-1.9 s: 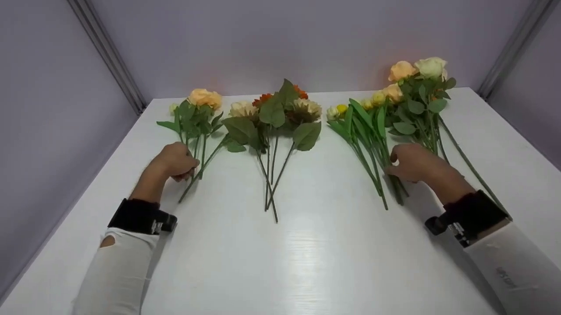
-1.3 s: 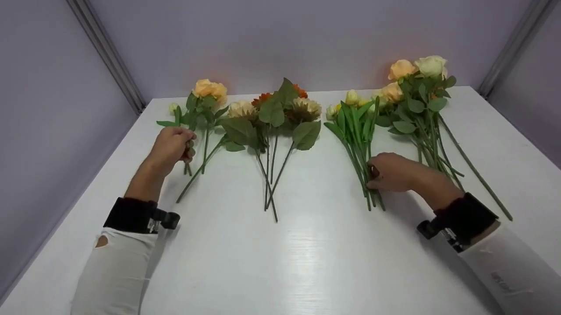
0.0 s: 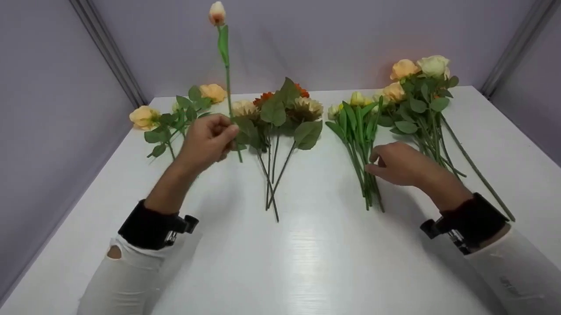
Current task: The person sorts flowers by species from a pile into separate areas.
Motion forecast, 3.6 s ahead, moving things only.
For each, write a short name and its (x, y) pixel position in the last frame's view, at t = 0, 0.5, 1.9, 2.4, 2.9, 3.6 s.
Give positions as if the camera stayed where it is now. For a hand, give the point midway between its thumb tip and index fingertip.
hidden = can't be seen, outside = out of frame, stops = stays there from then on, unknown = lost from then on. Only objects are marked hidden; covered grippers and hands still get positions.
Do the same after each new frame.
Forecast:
pink and cream tulip: (225, 70) (292, 108) (377, 139) stops
long-stemmed pale peach rose: (220, 145) (220, 145) (217, 116) (214, 73) (290, 102) (283, 106)
left hand: (239, 131) (314, 189) (207, 162) (241, 143) (311, 189) (310, 184)
right hand: (363, 170) (321, 216) (380, 176) (360, 172) (316, 218) (321, 214)

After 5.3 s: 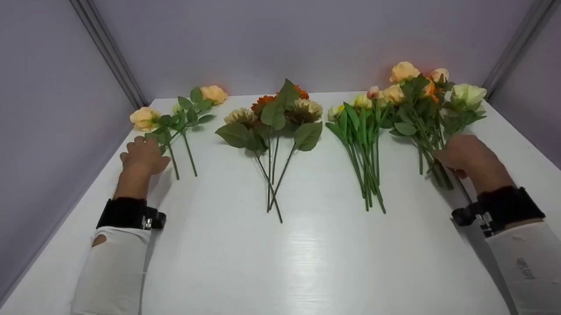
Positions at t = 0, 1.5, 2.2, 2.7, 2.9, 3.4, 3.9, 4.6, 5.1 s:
peach rose with leafy stem: (188, 119) (177, 104) (393, 81) (366, 63) (383, 53) (452, 108) (448, 115) (442, 114) (442, 114)
open peach-yellow rose: (162, 137) (162, 137) (162, 137) (162, 137) (162, 137) (163, 140) (163, 141) (240, 87) (373, 117)
left hand: (165, 152) (192, 120) (315, 196) (306, 192) (254, 161) (183, 175) (181, 174) (255, 144) (324, 218)
right hand: (441, 160) (413, 148) (328, 173) (350, 156) (390, 125) (446, 151) (447, 156) (395, 139) (331, 199)

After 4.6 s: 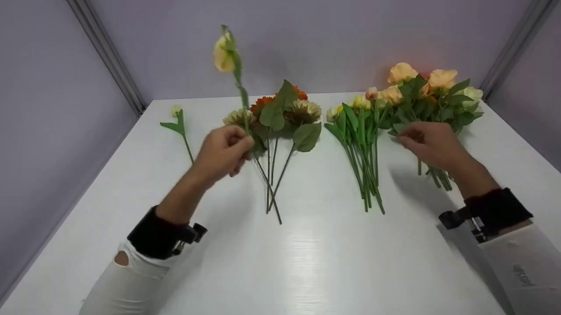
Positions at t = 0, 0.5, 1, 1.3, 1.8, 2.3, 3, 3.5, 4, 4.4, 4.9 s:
open peach-yellow rose: (240, 88) (376, 117) (398, 86) (465, 74) (442, 113) stops
white tulip: (184, 136) (184, 136) (184, 136) (184, 136) (183, 137) (184, 138) (223, 85) (317, 123) (342, 127) (376, 121) (383, 144)
left hand: (254, 145) (324, 219) (285, 181) (210, 161) (193, 176) (191, 172) (233, 136) (315, 218) stops
right hand: (395, 140) (332, 200) (361, 155) (426, 136) (439, 159) (430, 144) (372, 147) (330, 182) (337, 180) (375, 166) (373, 177)

